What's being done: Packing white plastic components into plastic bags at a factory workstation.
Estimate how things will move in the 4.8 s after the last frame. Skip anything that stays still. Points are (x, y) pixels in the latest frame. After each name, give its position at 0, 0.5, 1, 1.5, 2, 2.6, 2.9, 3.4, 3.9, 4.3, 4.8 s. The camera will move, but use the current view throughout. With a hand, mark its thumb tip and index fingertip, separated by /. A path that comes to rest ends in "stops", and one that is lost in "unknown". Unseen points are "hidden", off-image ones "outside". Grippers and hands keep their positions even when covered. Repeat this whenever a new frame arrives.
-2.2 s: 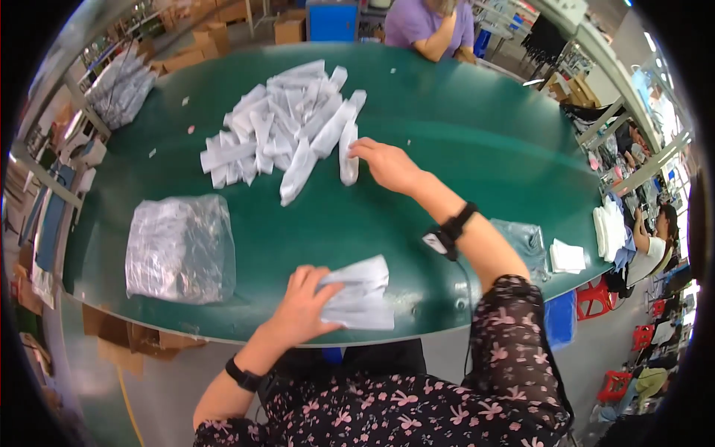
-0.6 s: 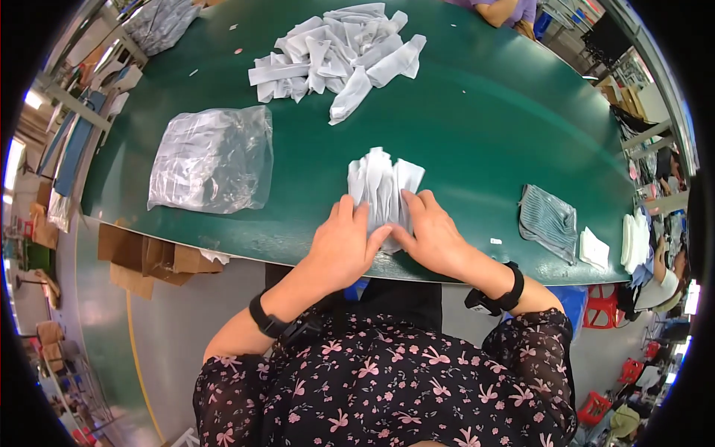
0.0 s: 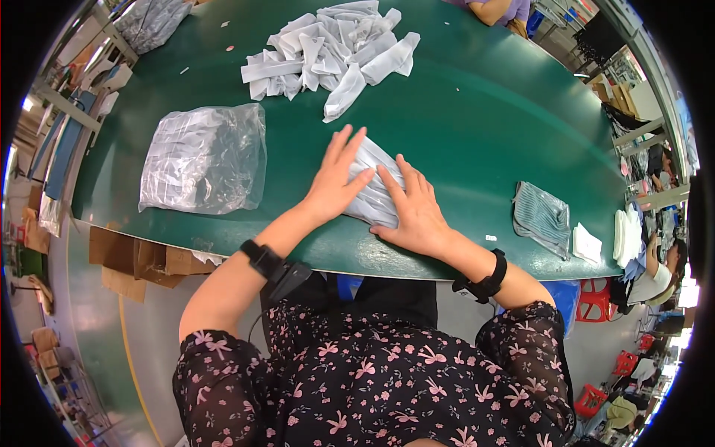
bundle of white wrapped components: (374, 184) (381, 187) (377, 170) (311, 156) (238, 144) hidden hidden hidden hidden hidden hidden
bundle of white wrapped components: hidden hidden hidden hidden hidden hidden hidden hidden hidden (342, 206) (370, 227)
white wrapped component: (344, 93) (344, 93) (344, 93) (344, 93) (344, 93) (344, 93) (344, 93) (415, 153) (418, 155) (415, 156) hidden
left hand: (364, 167)/(363, 139) (368, 170)/(376, 146) (322, 144)/(319, 123) (245, 166)/(237, 155) (247, 166)/(242, 162) (280, 205)/(277, 187) (315, 215)/(316, 197) (347, 237)/(350, 220) (355, 197)/(385, 204) (342, 199)/(348, 196) (353, 236)/(359, 217)
right hand: (379, 227)/(384, 165) (390, 214)/(380, 167) (398, 202)/(395, 156) (343, 181)/(331, 130) (251, 182)/(244, 145) (318, 75)/(323, 58) (323, 101)/(314, 73) (379, 163)/(367, 144) (359, 193)/(349, 180) (402, 190)/(412, 173) (405, 159)/(416, 155)

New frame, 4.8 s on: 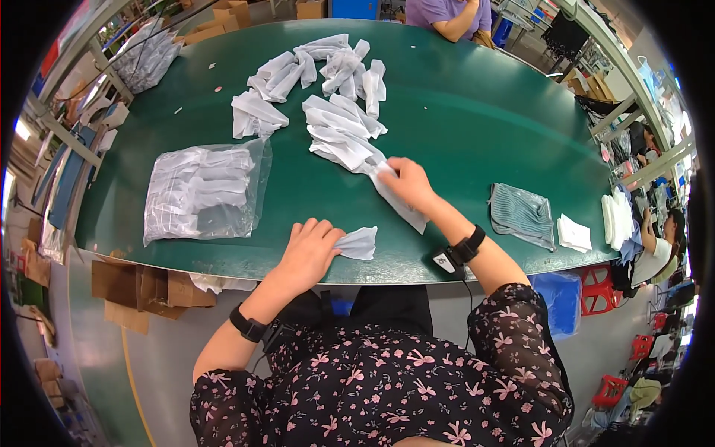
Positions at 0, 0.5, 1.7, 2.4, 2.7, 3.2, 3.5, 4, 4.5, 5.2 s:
bundle of white wrapped components: (352, 242) (366, 252) (361, 242) (358, 241) (359, 242) (359, 241) (362, 239) (366, 239) (372, 245) (368, 234)
white wrapped component: hidden hidden hidden (330, 155) (330, 155) (374, 176) (346, 212) hidden hidden hidden
white wrapped component: hidden hidden hidden (357, 146) (357, 146) (357, 146) (357, 146) (357, 146) (385, 185) hidden
left hand: (337, 252)/(341, 234) (349, 262)/(349, 250) (347, 260)/(351, 230) (347, 265)/(347, 235) (345, 259)/(347, 231) (345, 264)/(350, 221) (348, 265)/(353, 224) (354, 265)/(357, 224) (361, 269)/(366, 219) (362, 259)/(360, 210)
right hand: (379, 178)/(389, 174) (335, 196)/(338, 187) (376, 156)/(380, 151) (374, 202)/(379, 187) (368, 225)/(370, 210) (350, 150)/(355, 149) (339, 198)/(342, 188) (388, 158)/(395, 152) (360, 160)/(364, 155) (380, 256)/(372, 207)

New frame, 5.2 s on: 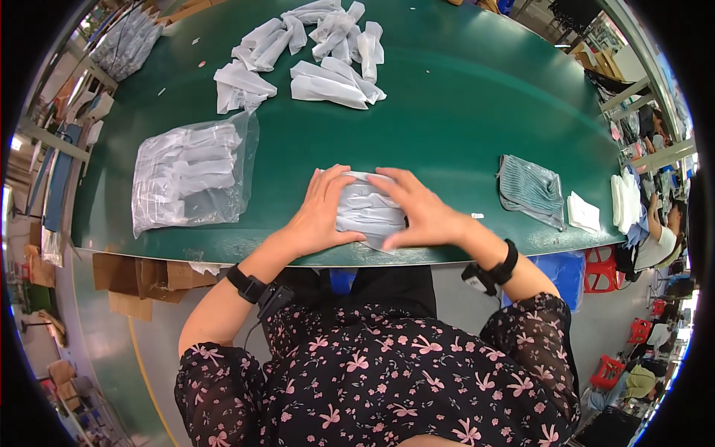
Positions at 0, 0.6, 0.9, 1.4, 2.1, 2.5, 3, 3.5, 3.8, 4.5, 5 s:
clear plastic bag of white components: (193, 174) (193, 174) (193, 174) (193, 174) (176, 182) (186, 181) (192, 185) stops
bundle of white wrapped components: (366, 209) (352, 202) (351, 197) (349, 190) (212, 179) hidden hidden hidden hidden hidden hidden
left hand: (361, 236)/(357, 183) (322, 188)/(309, 170) (304, 172)/(282, 158) (264, 183)/(256, 164) (215, 199)/(211, 196) (234, 212)/(229, 208) (296, 200)/(286, 176) (302, 164)/(268, 120) (305, 199)/(297, 157) (333, 195)/(340, 178) (343, 200)/(349, 183)
right hand: (380, 233)/(370, 180) (373, 234)/(366, 179) (373, 231)/(366, 177) (377, 218)/(371, 168) (226, 206)/(230, 178) (224, 222)/(212, 206) (316, 140)/(311, 116) (300, 151)/(295, 141) (322, 143)/(323, 128) (371, 158)/(373, 151) (368, 169)/(367, 152)

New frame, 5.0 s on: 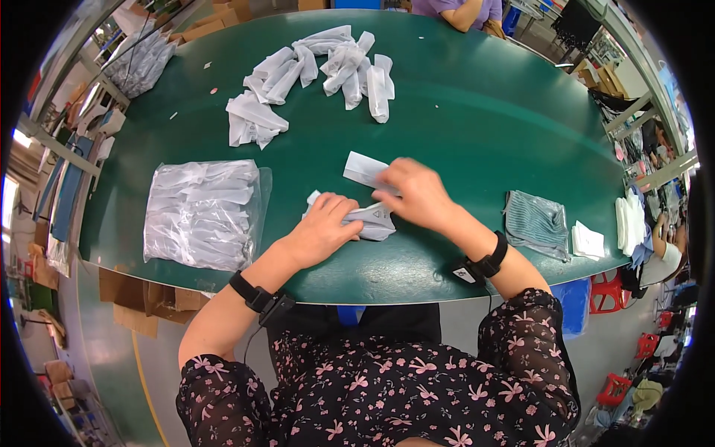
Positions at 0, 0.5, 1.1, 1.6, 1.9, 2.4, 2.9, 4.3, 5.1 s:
clear plastic bag of white components: (206, 215) (206, 215) (206, 215) (206, 215) (206, 215) (206, 215) (206, 215) (199, 210) (186, 212)
bundle of white wrapped components: (360, 219) (371, 221) (360, 213) (364, 220) (367, 221) (365, 216) (366, 210) (315, 199) (231, 191)
white wrapped component: hidden hidden hidden (353, 116) (375, 152) hidden hidden hidden hidden
left hand: (353, 240)/(359, 223) (363, 246)/(372, 215) (358, 245)/(362, 202) (359, 253)/(363, 196) (361, 257)/(367, 190) (361, 254)/(360, 176) (370, 229)/(365, 177) (252, 199)/(231, 196) (228, 198)/(233, 187)
right hand: (378, 210)/(377, 193) (372, 161)/(383, 147) (356, 159)/(362, 152) (368, 131)/(374, 121) (399, 177)/(398, 164) (388, 227)/(381, 179) (377, 239)/(361, 199) (341, 227)/(329, 184) (233, 222)/(219, 186)

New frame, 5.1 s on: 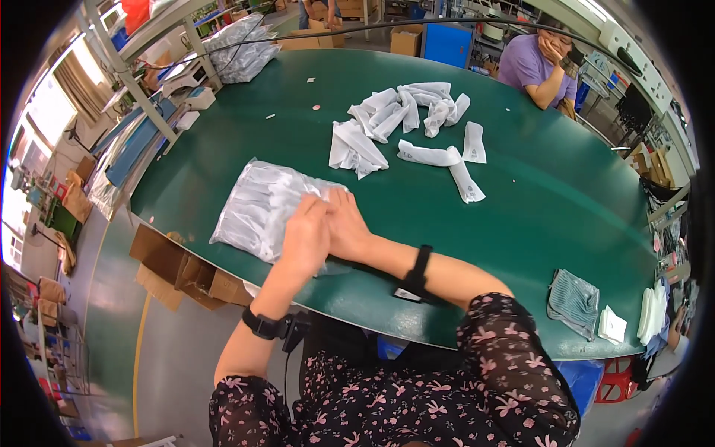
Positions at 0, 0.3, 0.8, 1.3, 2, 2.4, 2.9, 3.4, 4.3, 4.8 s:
bundle of white wrapped components: hidden hidden hidden hidden (406, 262) (429, 301) (428, 313) (435, 305) (434, 297) (435, 298)
white wrapped component: hidden hidden (372, 140) (456, 204) stops
left hand: (322, 214)/(330, 205) (330, 227)/(330, 211) (382, 276)/(384, 257) (413, 299)/(414, 281) (411, 253)/(418, 258) (419, 306)/(421, 295) (419, 315)/(424, 305) (418, 315)/(428, 299) (416, 310)/(435, 284) (416, 310)/(435, 284)
right hand: (312, 235)/(309, 198) (342, 204)/(332, 187) (371, 193)/(364, 178) (438, 262)/(435, 254) (456, 233)/(462, 223) (473, 219)/(467, 212) (444, 290)/(445, 267) (444, 250)/(451, 244) (451, 273)/(454, 258) (481, 236)/(472, 230)

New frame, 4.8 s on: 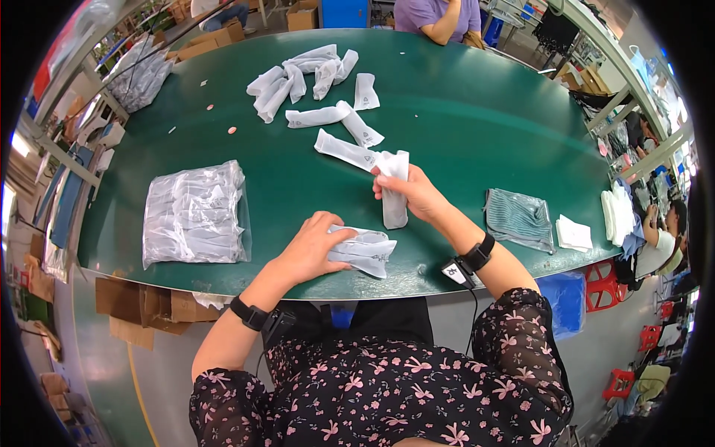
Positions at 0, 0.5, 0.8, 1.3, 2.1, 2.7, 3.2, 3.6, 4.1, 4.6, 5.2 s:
bundle of white wrapped components: (360, 250) (360, 249) (359, 244) (359, 241) (346, 229) (341, 228) (341, 230) (341, 229) (339, 230) (344, 218) (267, 208)
white wrapped component: (346, 151) (346, 151) (346, 151) (345, 180) hidden hidden hidden hidden hidden hidden hidden
left hand: (345, 269)/(354, 236) (346, 265)/(355, 231) (343, 264)/(354, 228) (344, 262)/(351, 216) (347, 218)/(328, 188) (318, 196)/(314, 204) (328, 203)/(316, 206) (320, 206)/(310, 200) (320, 191)/(311, 182) (334, 217)/(323, 197) (232, 255)/(235, 233)
right hand: (382, 174)/(374, 171) (357, 211)/(361, 189) (366, 224)/(363, 209) (370, 192)/(368, 174) (364, 262)/(355, 201) (362, 261)/(354, 199) (362, 261)/(354, 201) (361, 259)/(354, 200) (362, 261)/(352, 203) (363, 252)/(351, 204) (290, 230)/(276, 206)

